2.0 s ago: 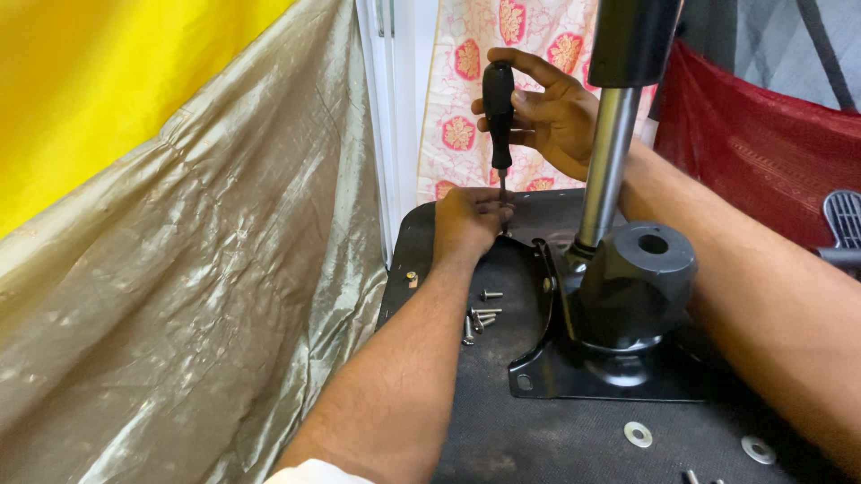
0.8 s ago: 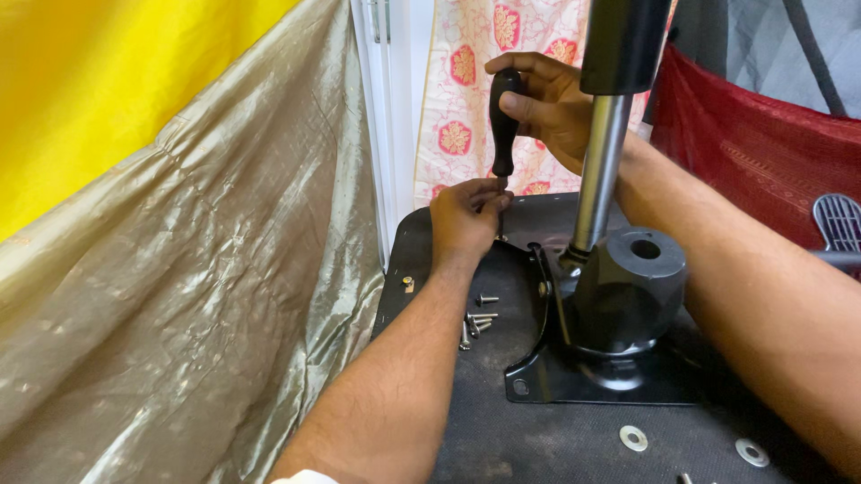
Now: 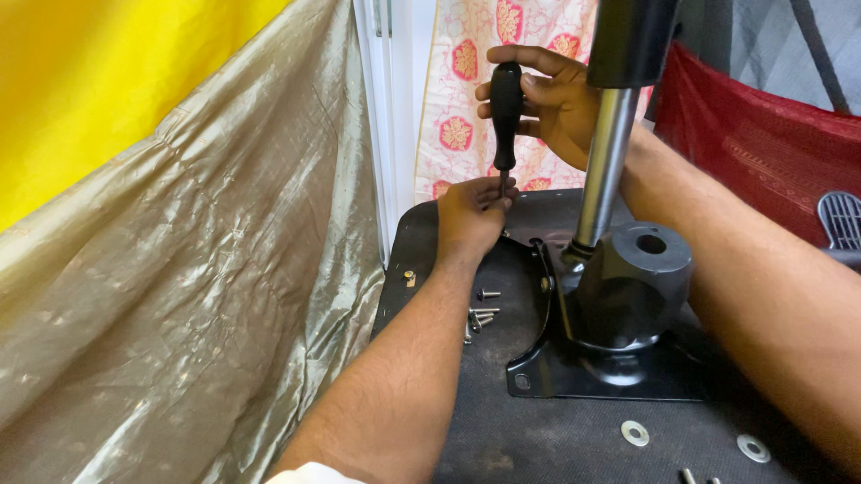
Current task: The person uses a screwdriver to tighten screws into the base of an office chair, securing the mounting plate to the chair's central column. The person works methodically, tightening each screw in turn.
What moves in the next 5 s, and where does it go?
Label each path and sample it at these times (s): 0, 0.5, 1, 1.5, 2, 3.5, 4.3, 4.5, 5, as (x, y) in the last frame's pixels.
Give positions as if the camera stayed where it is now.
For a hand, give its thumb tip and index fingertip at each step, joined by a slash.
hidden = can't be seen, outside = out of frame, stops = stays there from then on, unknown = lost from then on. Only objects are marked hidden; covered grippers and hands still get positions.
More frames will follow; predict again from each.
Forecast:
left hand: (507, 202)/(511, 184) (516, 205)/(504, 197) (510, 204)/(512, 191) (510, 198)/(506, 187) (513, 195)/(503, 189) (505, 209)/(513, 192) (507, 205)/(501, 181) (501, 211)/(511, 188) (515, 210)/(498, 199)
right hand: (523, 80)/(493, 54) (510, 99)/(496, 70) (526, 86)/(497, 69) (523, 85)/(501, 62) (513, 100)/(500, 62) (533, 86)/(515, 64) (522, 88)/(499, 58) (524, 88)/(501, 60) (506, 107)/(500, 63)

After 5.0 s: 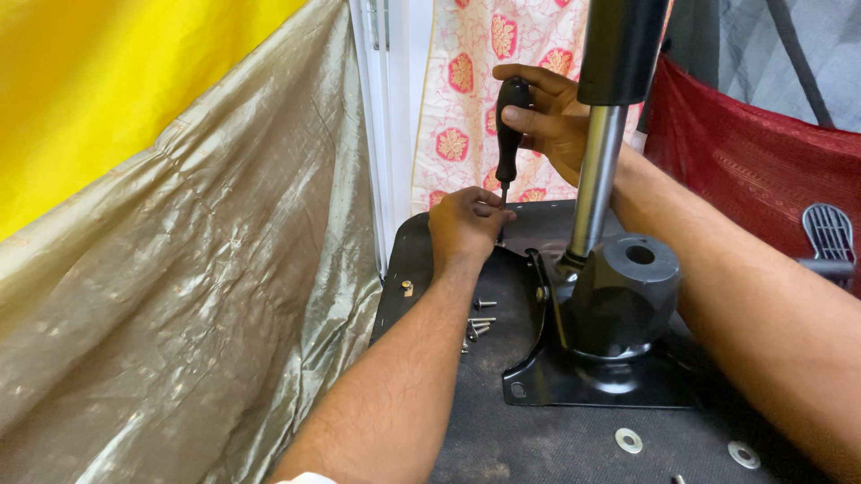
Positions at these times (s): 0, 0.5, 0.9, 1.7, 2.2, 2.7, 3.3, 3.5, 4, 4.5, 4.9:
black-handled screwdriver: (509, 142) (513, 134) (511, 135) (516, 144) (518, 142) (516, 141) (518, 142) (528, 147) (518, 145) (523, 140) (525, 141)
left hand: (512, 216)/(496, 205) (497, 213)/(504, 194) (496, 214)/(500, 195) (506, 223)/(505, 204) (504, 219)/(507, 200) (513, 220)/(503, 207) (499, 224)/(510, 209) (500, 229)/(502, 211) (505, 234)/(496, 217) (507, 218)/(509, 201) (507, 218)/(499, 208)
right hand: (504, 116)/(497, 73) (530, 90)/(512, 55) (533, 82)/(508, 60) (535, 87)/(511, 64) (516, 98)/(509, 70) (515, 97)/(505, 67) (528, 94)/(519, 73) (527, 100)/(521, 77) (516, 110)/(524, 63) (529, 93)/(519, 67) (514, 104)/(510, 67)

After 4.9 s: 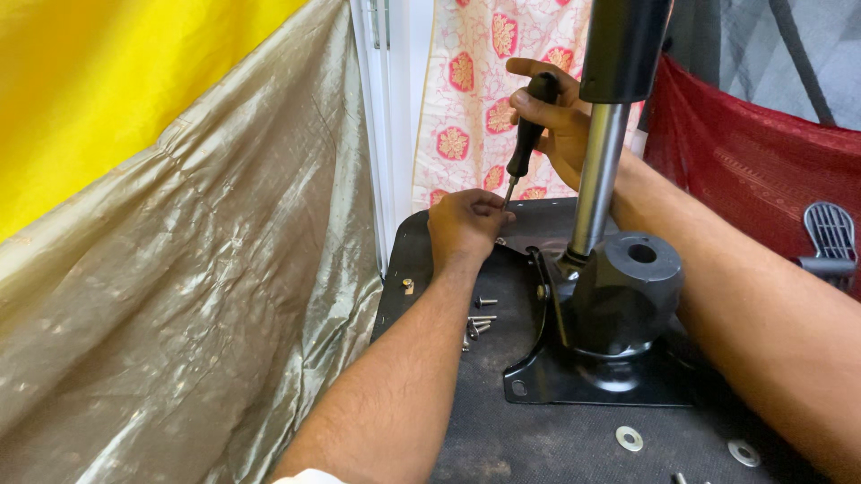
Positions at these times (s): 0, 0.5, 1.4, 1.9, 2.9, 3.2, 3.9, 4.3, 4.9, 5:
black-handled screwdriver: (526, 140) (518, 139) (497, 148) (509, 142) (502, 145) (490, 154) (499, 146) (500, 143) (519, 147) (518, 147)
right hand: (515, 103)/(511, 66) (505, 119)/(504, 78) (507, 122)/(501, 99) (520, 104)/(498, 100) (510, 112)/(498, 109) (500, 144)/(495, 117) (498, 136)/(498, 116) (505, 121)/(495, 107) (494, 143)/(496, 115) (493, 145)/(496, 112)

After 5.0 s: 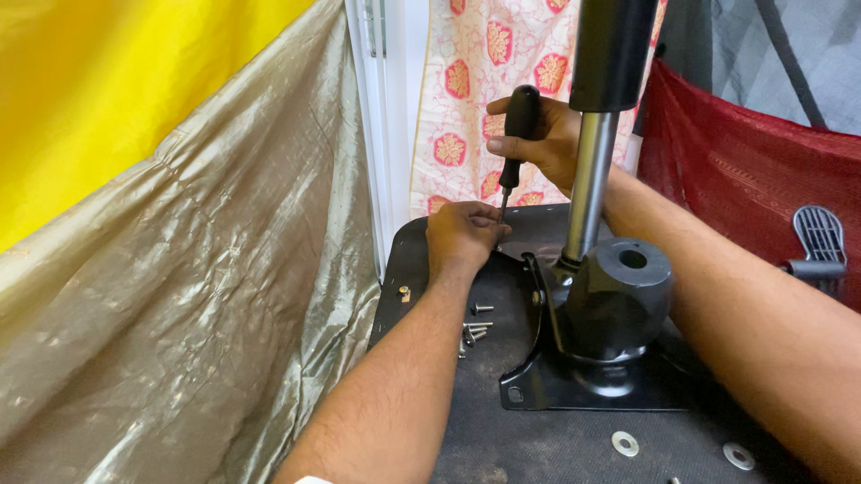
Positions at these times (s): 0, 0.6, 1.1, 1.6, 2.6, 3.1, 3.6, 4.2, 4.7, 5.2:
right hand: (490, 148)/(493, 115) (511, 134)/(504, 96) (505, 131)/(503, 101) (520, 115)/(499, 99) (519, 117)/(498, 104) (507, 132)/(501, 111) (510, 117)/(500, 91) (506, 128)/(498, 94) (510, 119)/(505, 91) (520, 107)/(504, 88)

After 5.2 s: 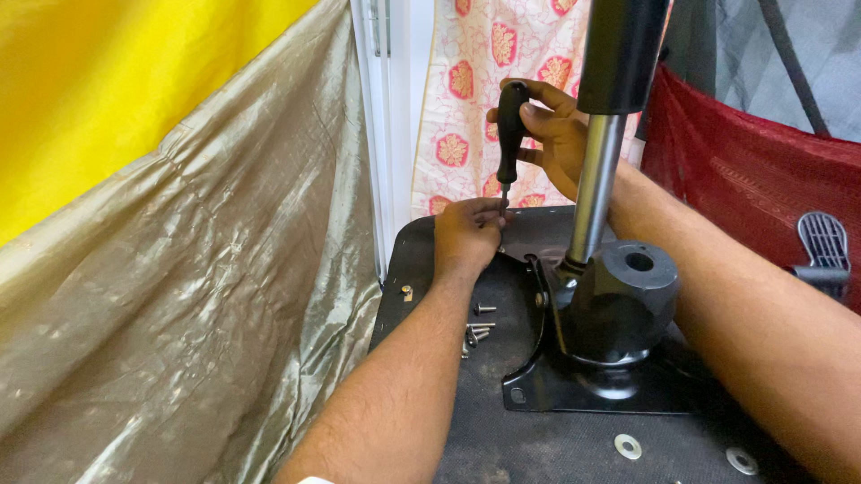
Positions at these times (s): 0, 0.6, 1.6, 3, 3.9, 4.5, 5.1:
black-handled screwdriver: (509, 147) (528, 153) (508, 149) stops
right hand: (522, 107)/(506, 88) (512, 118)/(508, 92) (522, 112)/(509, 95) (525, 103)/(507, 95) (517, 114)/(503, 105) (517, 115)/(504, 108) (521, 108)/(504, 96)

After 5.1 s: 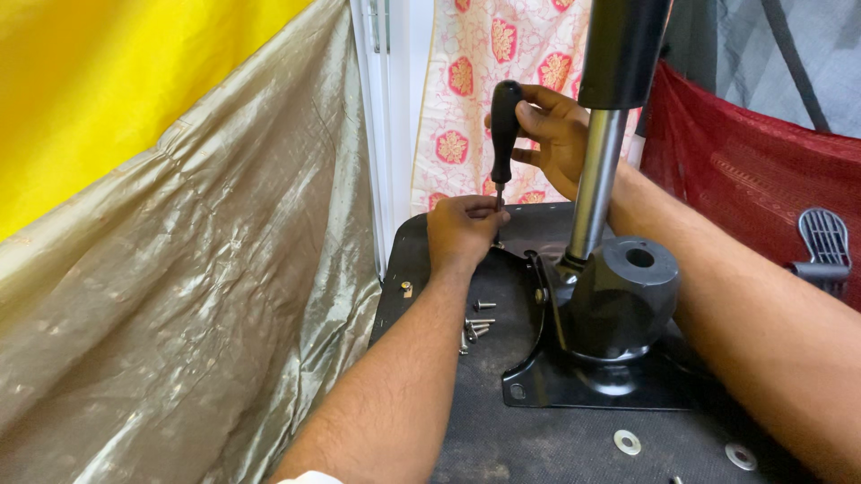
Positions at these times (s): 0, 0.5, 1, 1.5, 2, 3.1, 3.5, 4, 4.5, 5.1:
right hand: (521, 104)/(504, 91) (517, 110)/(502, 107) (517, 105)/(498, 109) (507, 124)/(496, 105) (515, 116)/(498, 108) (517, 111)/(503, 101) (521, 105)/(506, 99) (512, 119)/(502, 99) (507, 122)/(501, 100) (503, 130)/(503, 104)

